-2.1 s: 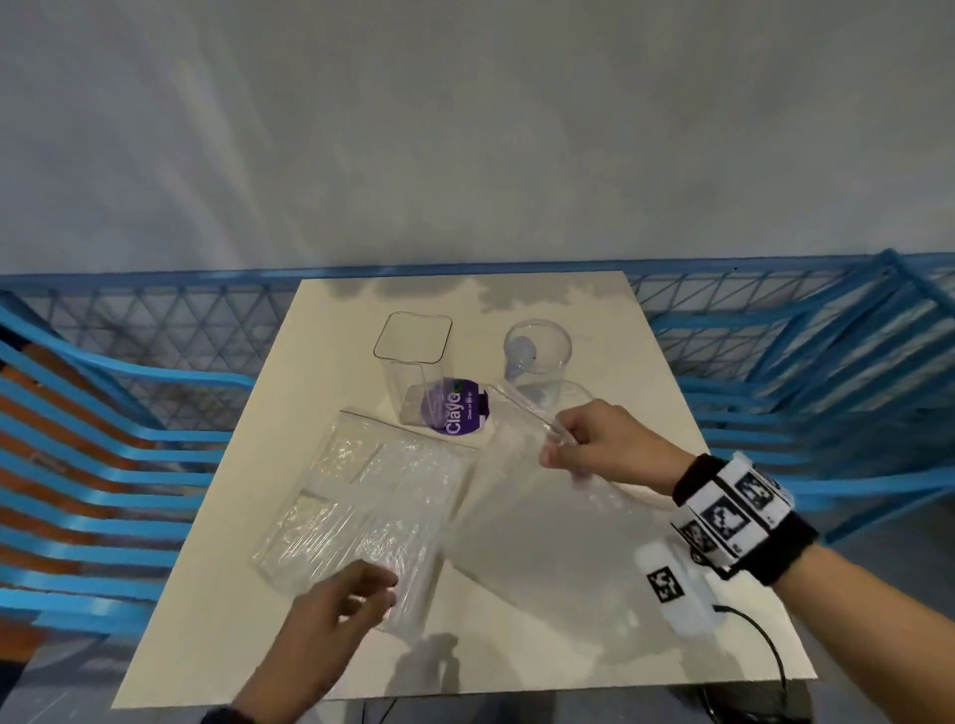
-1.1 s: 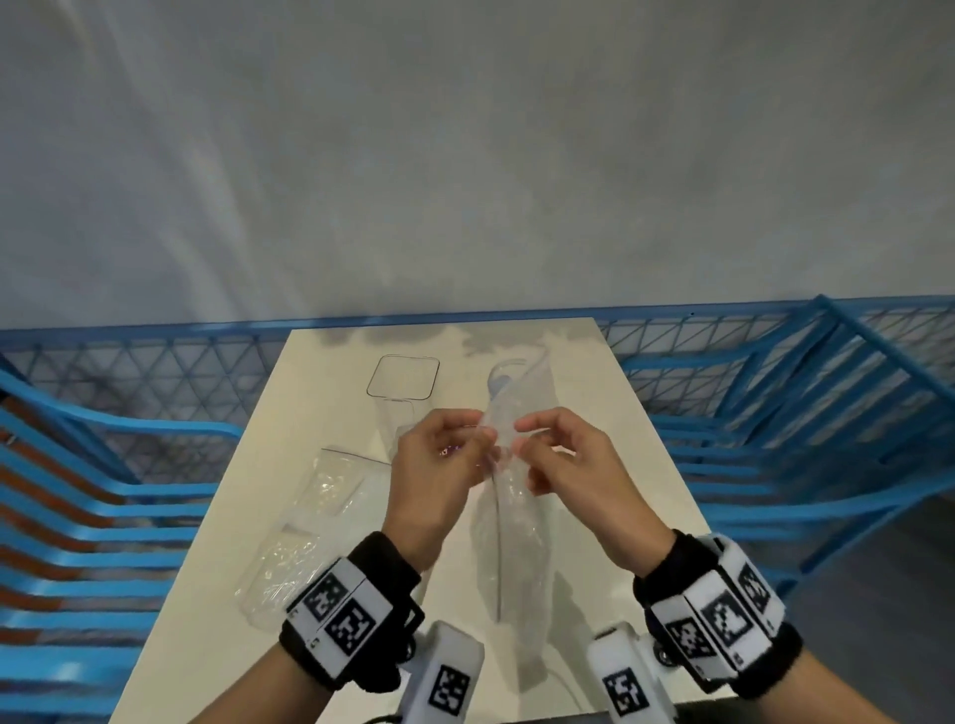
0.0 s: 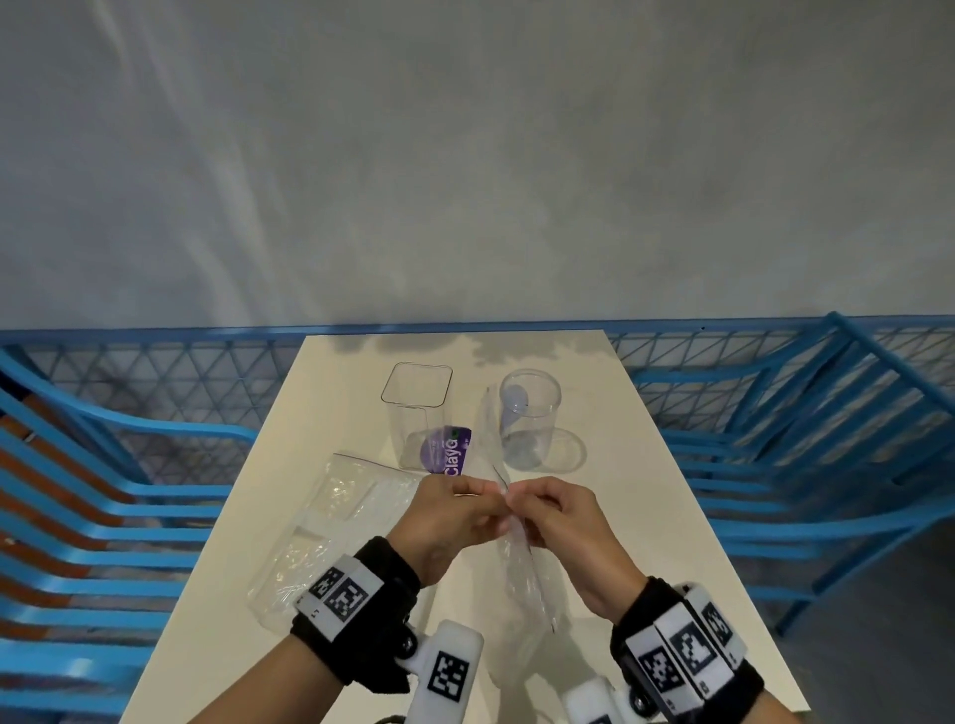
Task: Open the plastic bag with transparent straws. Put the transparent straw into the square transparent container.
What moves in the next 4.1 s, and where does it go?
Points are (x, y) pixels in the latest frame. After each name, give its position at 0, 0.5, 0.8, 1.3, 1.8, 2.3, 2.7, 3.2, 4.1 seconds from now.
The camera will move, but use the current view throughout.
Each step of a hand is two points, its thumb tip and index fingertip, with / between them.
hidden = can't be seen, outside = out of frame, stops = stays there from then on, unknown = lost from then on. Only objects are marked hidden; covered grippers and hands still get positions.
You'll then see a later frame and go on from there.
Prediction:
zip bag for transparent straws: (516, 552) (499, 556) (503, 570) (512, 566) (513, 559) (536, 565) (523, 545) (522, 546) (519, 562)
left hand: (509, 507)/(510, 502) (501, 501)/(511, 499) (501, 499)/(500, 489) (493, 515)/(494, 501) (503, 493)/(524, 497) (499, 520)/(522, 526) (434, 524)/(477, 487) (483, 550)/(492, 467) (498, 564)/(498, 489)
right hand: (510, 496)/(504, 497) (510, 505)/(498, 497) (505, 498)/(501, 497) (530, 514)/(534, 498) (515, 495)/(507, 470) (520, 506)/(537, 510) (578, 510)/(578, 494) (575, 535)/(558, 542) (568, 539)/(553, 536)

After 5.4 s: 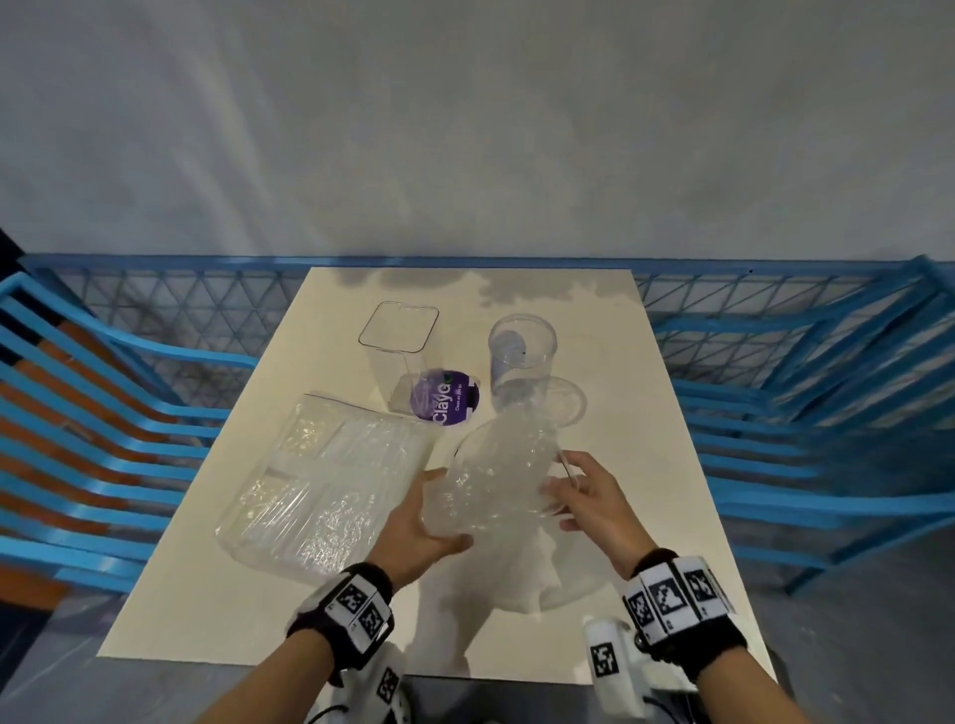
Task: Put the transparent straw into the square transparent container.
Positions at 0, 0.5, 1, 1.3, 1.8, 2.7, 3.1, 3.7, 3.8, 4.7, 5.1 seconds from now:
zip bag for transparent straws: (504, 500) (447, 459) (372, 448) (366, 431) (349, 432) (336, 447) (348, 450) (357, 449) (354, 445) (340, 447) (346, 466)
bunch of transparent straws: hidden hidden (398, 368) (378, 264) (396, 277) (359, 314) (359, 314) hidden hidden hidden hidden
bunch of transparent straws: hidden hidden hidden hidden hidden hidden (351, 377) (393, 176) (395, 189) (374, 315) hidden
left hand: (479, 540)/(452, 470) (432, 450)/(414, 418) (342, 422)/(314, 382) (318, 419)/(296, 383) (307, 425)/(289, 386) (308, 419)/(296, 383) (326, 427)/(301, 380) (322, 429)/(297, 389) (321, 428)/(295, 390) (308, 418)/(298, 391) (328, 429)/(324, 411)
right hand: (548, 479)/(547, 458) (475, 420)/(521, 364) (384, 324)/(398, 337) (384, 176)/(394, 186) (398, 207)/(414, 220) (278, 394)/(332, 358) (344, 337)/(348, 344) (391, 76)/(393, 90) (383, 101)/(392, 107) (312, 361)/(358, 351) (321, 412)/(344, 418)

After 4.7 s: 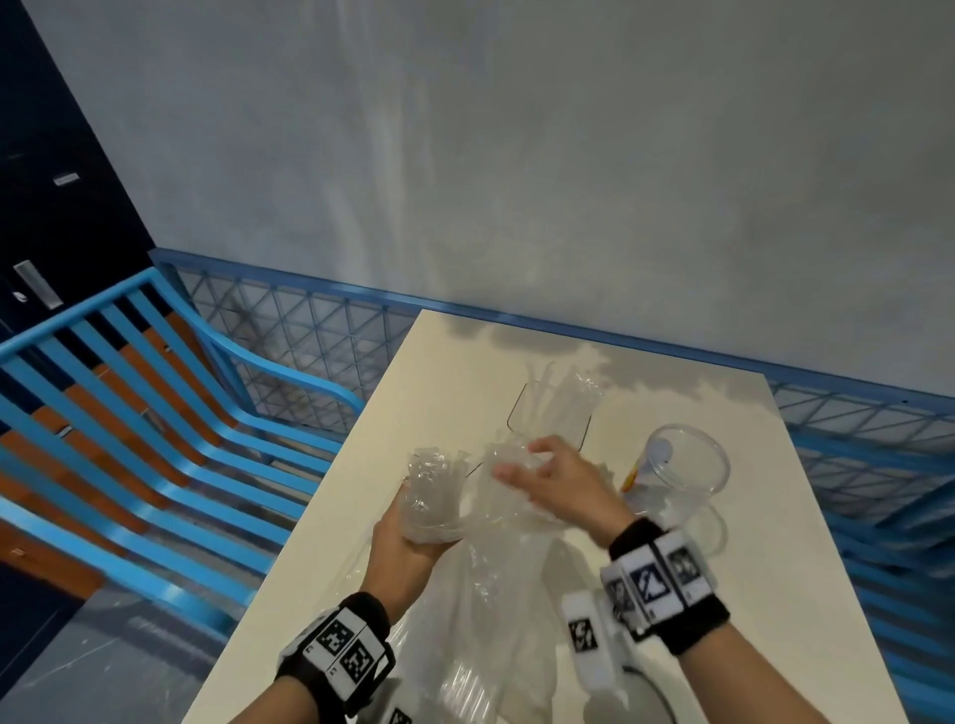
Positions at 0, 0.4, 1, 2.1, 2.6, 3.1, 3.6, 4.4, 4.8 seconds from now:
zip bag for transparent straws: (501, 570) (505, 595) (526, 602) (497, 573) (494, 576) (503, 593) (525, 569) (506, 583) (508, 579)
bunch of transparent straws: hidden (512, 523) (560, 457) (540, 427) (549, 423) hidden hidden hidden hidden
bunch of transparent straws: hidden hidden hidden hidden hidden (516, 523) (559, 469) (564, 398) (543, 426)
left hand: (476, 531)/(452, 483) (493, 547)/(477, 513) (497, 559)/(461, 502) (470, 542)/(434, 497) (469, 527)/(450, 494) (499, 549)/(484, 513) (498, 538)/(471, 486) (469, 551)/(449, 503) (466, 542)/(446, 494)
right hand: (490, 463)/(522, 448) (485, 521)/(512, 536) (569, 378)/(560, 385) (532, 376)/(526, 370) (506, 473)/(533, 477) (494, 501)/(499, 479) (566, 401)/(557, 407) (566, 329)/(601, 296) (537, 374)/(534, 365)

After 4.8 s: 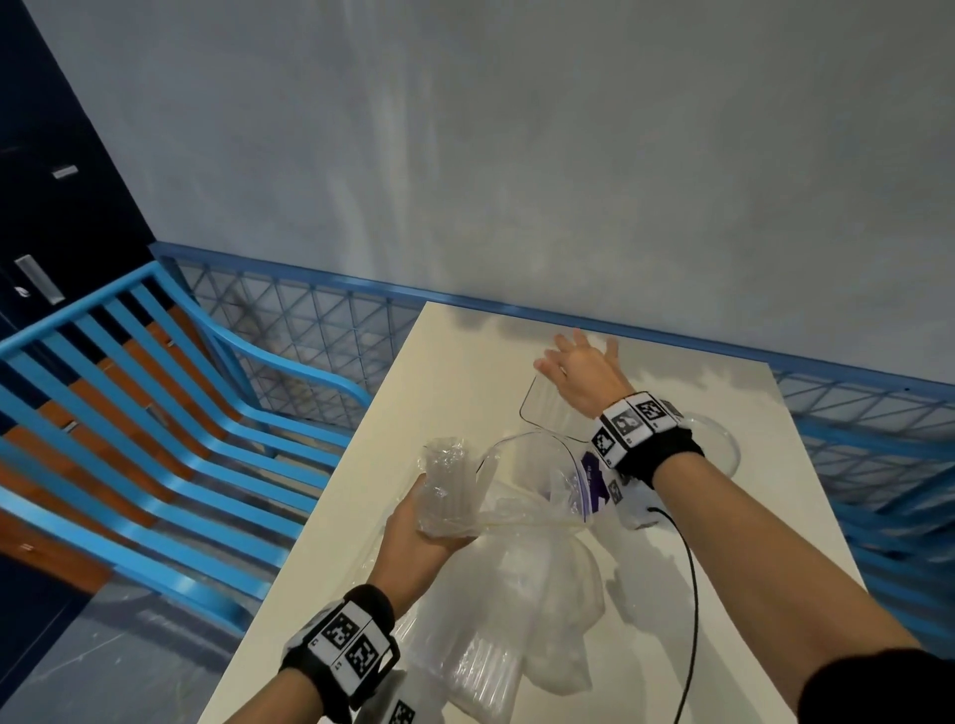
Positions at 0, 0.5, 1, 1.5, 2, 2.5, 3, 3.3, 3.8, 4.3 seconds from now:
zip bag for transparent straws: (525, 564) (518, 576) (541, 572) (542, 562) (537, 560) (537, 563) (528, 577) (529, 591) (523, 538) (433, 452)
bunch of transparent straws: hidden (489, 501) (559, 460) (611, 330) (569, 368) (556, 385) stops
single transparent straw: hidden hidden hidden hidden hidden hidden hidden hidden (602, 353) (570, 363)
left hand: (483, 529)/(461, 482) (517, 509)/(492, 477) (506, 534)/(495, 500) (501, 533)/(493, 501) (495, 530)/(487, 498) (494, 531)/(486, 494) (483, 522)/(497, 505) (478, 514)/(495, 503) (448, 493)/(454, 470) (380, 429)/(382, 408)
right hand: (549, 363)/(545, 355) (458, 507)/(475, 475) (568, 405)/(562, 415) (620, 263)/(630, 256) (564, 313)/(594, 284) (540, 327)/(557, 285) (544, 514)/(524, 491) (572, 535)/(579, 537) (656, 312)/(664, 307) (560, 342)/(570, 311)

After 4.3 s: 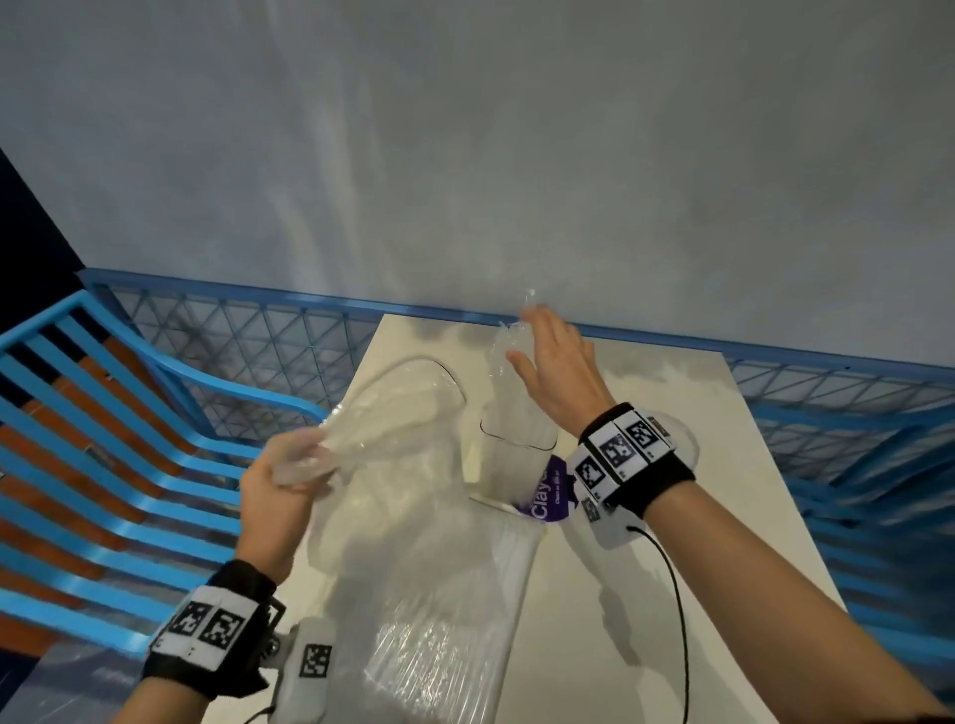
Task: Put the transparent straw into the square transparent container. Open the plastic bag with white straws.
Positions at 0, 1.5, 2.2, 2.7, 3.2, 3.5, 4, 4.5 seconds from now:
zip bag for transparent straws: (391, 478) (416, 426) stops
zip bag of white straws: (436, 627) (436, 627) (436, 627) (436, 627) (436, 627) (436, 627) (436, 627) (457, 654)

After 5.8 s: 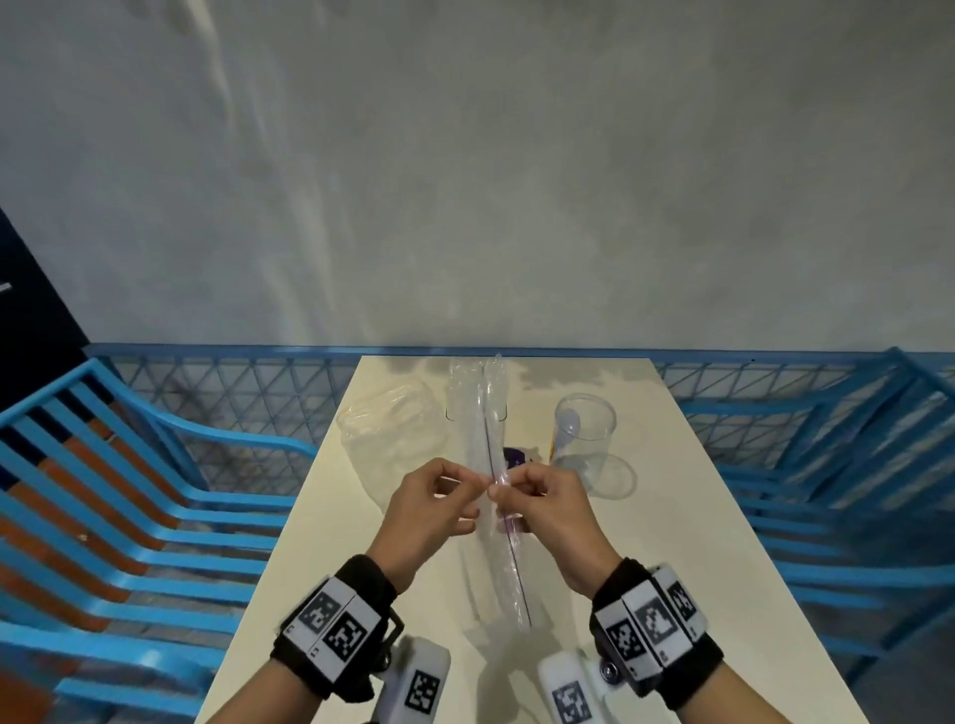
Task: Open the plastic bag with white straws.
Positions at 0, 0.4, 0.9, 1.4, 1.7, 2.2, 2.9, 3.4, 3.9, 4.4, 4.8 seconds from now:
zip bag of white straws: (500, 545) (514, 573) (497, 552) (476, 539) (466, 530) (462, 525) (446, 530) (453, 546) (452, 583) (472, 586) (472, 575)
left hand: (481, 478)/(480, 486) (478, 491)/(487, 503) (489, 500)/(486, 501) (453, 469)/(455, 470) (425, 491)/(431, 472) (419, 459)/(429, 459) (392, 518)/(402, 460) (414, 582)/(422, 487) (424, 578)/(413, 517) (439, 555)/(412, 514) (445, 600)/(421, 513)
right hand: (492, 488)/(492, 496) (473, 513)/(484, 517) (487, 472)/(488, 493) (485, 474)/(493, 475) (494, 466)/(489, 471) (514, 500)/(488, 472) (507, 472)/(502, 491) (506, 490)/(500, 532) (521, 495)/(493, 515) (566, 536)/(542, 518) (555, 525)/(548, 515)

